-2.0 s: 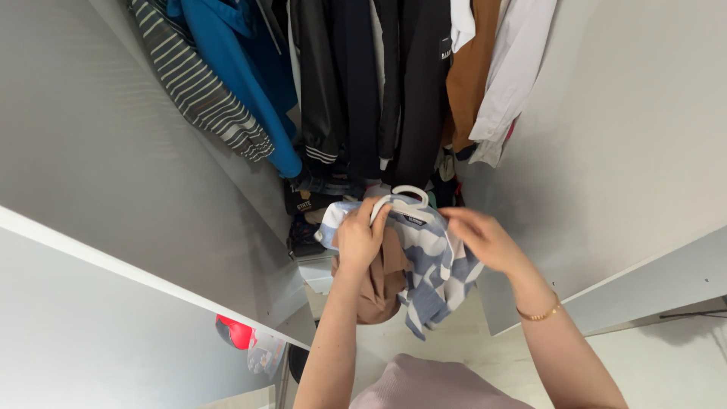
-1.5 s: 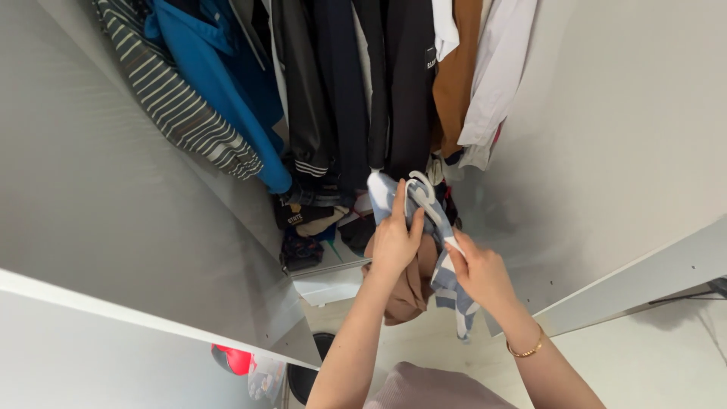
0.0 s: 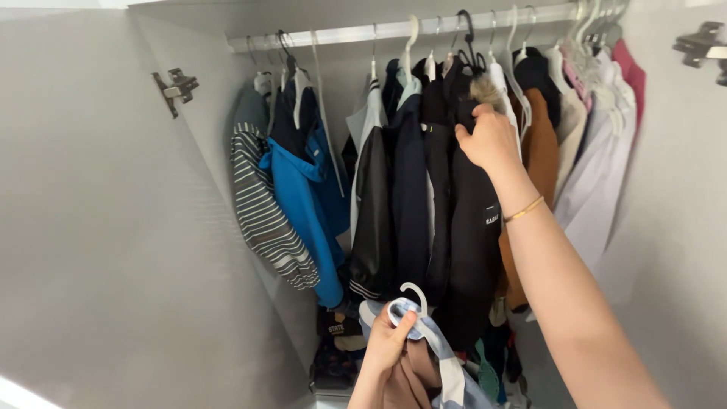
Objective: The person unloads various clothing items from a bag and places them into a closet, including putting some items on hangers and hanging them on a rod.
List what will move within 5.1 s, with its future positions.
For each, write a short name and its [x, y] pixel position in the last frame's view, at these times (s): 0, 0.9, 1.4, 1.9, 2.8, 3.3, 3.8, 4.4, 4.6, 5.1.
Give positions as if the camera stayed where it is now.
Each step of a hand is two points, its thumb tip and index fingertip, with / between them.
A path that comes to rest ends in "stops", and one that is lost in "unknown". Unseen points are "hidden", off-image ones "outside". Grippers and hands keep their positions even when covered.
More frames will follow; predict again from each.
blue and white checked shirt on hanger: [441, 361] [414, 367] [432, 368] [440, 345] [493, 369] [491, 315] [457, 185] [454, 176] stops
pinkish brown collared shirt: [409, 381] [387, 377] [409, 373] [430, 346] [458, 359] [453, 319] [416, 335] [426, 326] [435, 316] [427, 339]
white plastic hanger with lower rack: [515, 74] [515, 74] [515, 74] [515, 74] [515, 74] [515, 74] [515, 74] [504, 75] [502, 75] [539, 134]
black plastic hanger: [468, 51] [468, 51] [468, 51] [464, 61] [380, 66] stops
black coat with fur hood: [475, 204] [362, 196] [368, 206] stops
left hand: [414, 314]/[414, 311] [386, 317]/[385, 318] [410, 315]/[408, 312] [425, 295]/[425, 295] [468, 293]/[466, 287] [473, 233]/[459, 214] [424, 259]/[419, 244] [433, 264]/[430, 249] [436, 259]/[433, 247] [439, 270]/[438, 257]
right hand: [462, 128]/[479, 116] [333, 126]/[336, 104] [405, 95]/[408, 91] [451, 89]/[462, 77] [465, 222]/[457, 206] [490, 283]/[502, 262] [475, 110]/[485, 91] [492, 67]/[483, 67] [503, 90]/[516, 92] [556, 131]/[558, 111]

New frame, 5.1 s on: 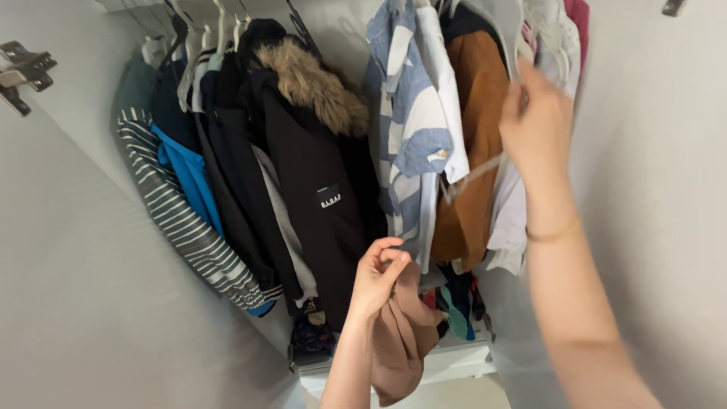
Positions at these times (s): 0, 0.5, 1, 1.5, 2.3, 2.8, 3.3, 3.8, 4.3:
pinkish brown collared shirt: [400, 335] [425, 363] outside outside outside outside outside outside outside
white plastic hanger with lower rack: [505, 102] [507, 271] [479, 308] [519, 345] [520, 347] [516, 348] [524, 356] [545, 360] [504, 405]
left hand: [404, 259]/[401, 243] [422, 282]/[424, 270] [466, 328]/[485, 326] outside outside/[394, 388] [424, 393]/[416, 388] [413, 373]/[409, 373] [398, 370]/[396, 368] [368, 363]/[367, 354]
right hand: [519, 91]/[520, 65] [555, 325]/[562, 295] outside/[482, 350] outside outside [499, 400]/[527, 406] [524, 403]/[547, 370] outside outside

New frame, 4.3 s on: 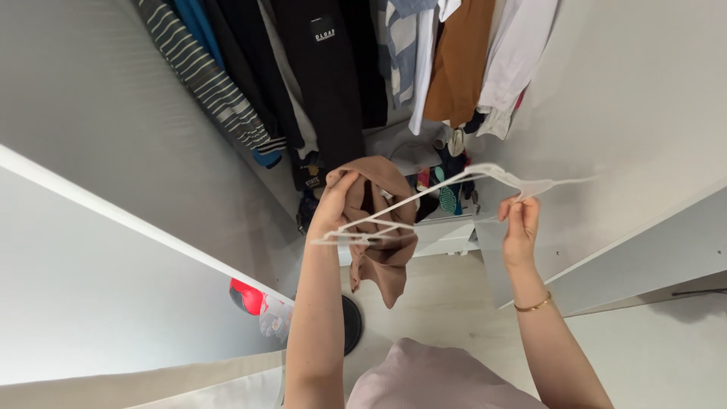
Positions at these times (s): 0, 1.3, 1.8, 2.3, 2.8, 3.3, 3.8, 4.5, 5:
pinkish brown collared shirt: [381, 227] [395, 234] [390, 241] [409, 236] [402, 250] [414, 257] [398, 243] [423, 243] [429, 260]
white plastic hanger with lower rack: [460, 199] [456, 207] [448, 200] [449, 206] [433, 213] [435, 206] [429, 188] [435, 209] [436, 222]
left hand: [353, 168]/[355, 169] [372, 187]/[377, 184] [367, 159]/[360, 165] [394, 185]/[364, 203] [380, 176]/[374, 180] [402, 201]/[374, 187] [378, 178]/[349, 183] [396, 222]/[402, 211] [416, 236]/[405, 248]
right hand: [519, 204]/[514, 202] [518, 210]/[522, 215] [500, 202]/[529, 219] [499, 205]/[532, 226] [469, 221]/[503, 248] [475, 196]/[492, 203] [456, 231]/[460, 234] [480, 190]/[481, 192] [484, 177]/[493, 173]

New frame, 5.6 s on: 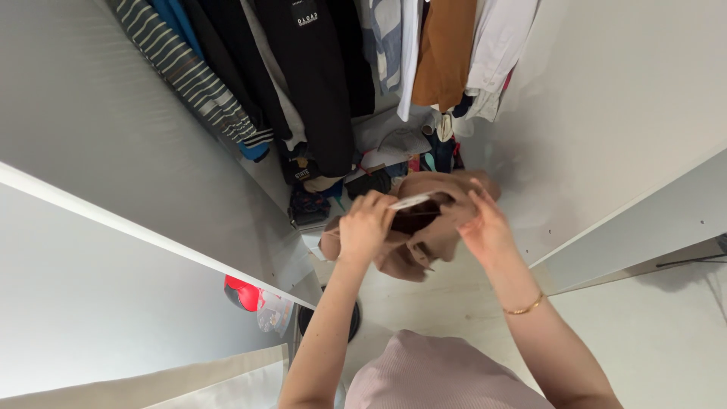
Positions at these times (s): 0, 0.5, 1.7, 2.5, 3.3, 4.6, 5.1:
pinkish brown collared shirt: [418, 227] [414, 230] [424, 236] [426, 243] [427, 253] [432, 245] [421, 251]
white plastic hanger with lower rack: [413, 202] [417, 205] [427, 215] [443, 206] [443, 202] [429, 209] [425, 212]
left hand: [395, 207]/[390, 201] [407, 213]/[397, 211] [344, 194]/[346, 199] [372, 216]/[355, 197] [371, 226]/[366, 201] [426, 218]/[417, 201] [407, 218]/[403, 213]
right hand: [471, 186]/[469, 176] [476, 211]/[484, 182] [449, 217]/[454, 217] [465, 203]/[478, 209] [465, 196]/[488, 206] [438, 213]/[445, 210] [477, 205]/[473, 195]

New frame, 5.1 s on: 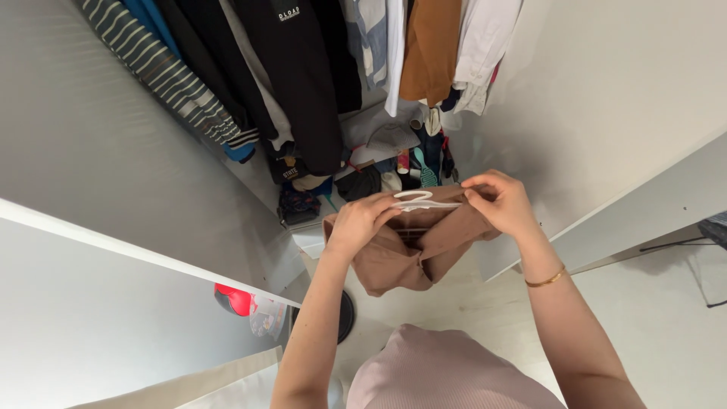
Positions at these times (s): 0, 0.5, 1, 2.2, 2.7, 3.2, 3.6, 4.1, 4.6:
pinkish brown collared shirt: [415, 244] [403, 228] [406, 220] outside outside outside outside outside outside
white plastic hanger with lower rack: [417, 204] [400, 179] [401, 175] outside outside outside hidden hidden hidden
black coat with fur hood: [301, 62] [301, 62] [301, 62] [301, 62] outside [270, 12] [279, 18] stops
left hand: [399, 212]/[395, 206] [388, 195]/[386, 189] [390, 183]/[392, 174] outside [285, 7]/[282, 30] [310, 8]/[292, 20] [362, 63]/[335, 50] [385, 157]/[365, 138] [469, 260]/[459, 224]
right hand: [468, 196]/[464, 186] [458, 187]/[460, 182] [445, 203]/[454, 190] outside outside outside [369, 3]/outside [403, 121]/[403, 115] [500, 242]/[508, 228]

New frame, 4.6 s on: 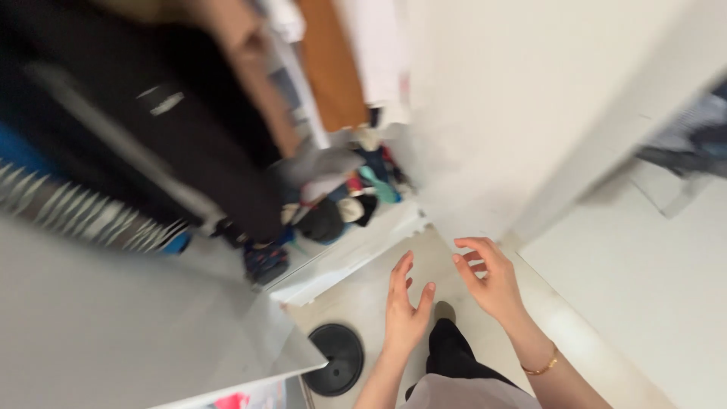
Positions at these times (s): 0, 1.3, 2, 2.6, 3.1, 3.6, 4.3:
folded jeans and black-blue clothes bundle: hidden outside outside outside outside [699, 144] [705, 147]
left hand: [432, 288]/[411, 257] outside outside outside outside outside/[721, 76] outside/[723, 77]
right hand: [455, 262]/[456, 246] outside outside outside outside outside outside

